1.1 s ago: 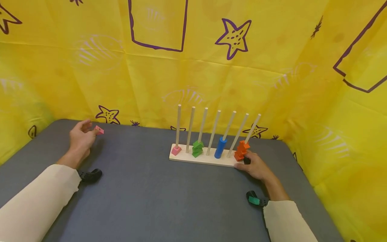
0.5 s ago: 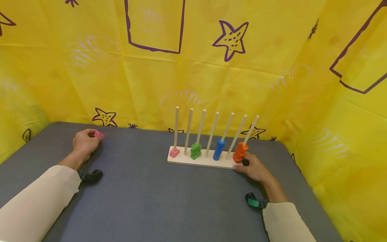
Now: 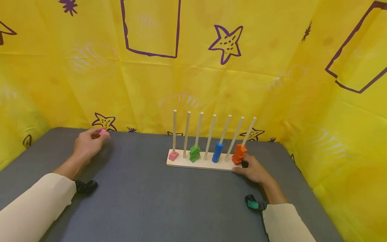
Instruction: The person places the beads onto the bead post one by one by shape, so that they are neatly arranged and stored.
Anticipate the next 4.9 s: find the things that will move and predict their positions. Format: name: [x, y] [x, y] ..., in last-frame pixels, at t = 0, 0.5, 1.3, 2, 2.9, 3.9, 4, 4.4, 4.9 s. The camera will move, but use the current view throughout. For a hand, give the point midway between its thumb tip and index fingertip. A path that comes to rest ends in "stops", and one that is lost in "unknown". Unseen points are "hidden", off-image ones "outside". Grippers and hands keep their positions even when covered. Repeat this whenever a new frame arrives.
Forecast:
pink square bead: [105, 133] [114, 129] [134, 109] [166, 101] [175, 110] [174, 132] [174, 134] [174, 142] hidden
left hand: [102, 131] [114, 129] [135, 110] [166, 101] [175, 111] [174, 133] [173, 134] [172, 142] unknown

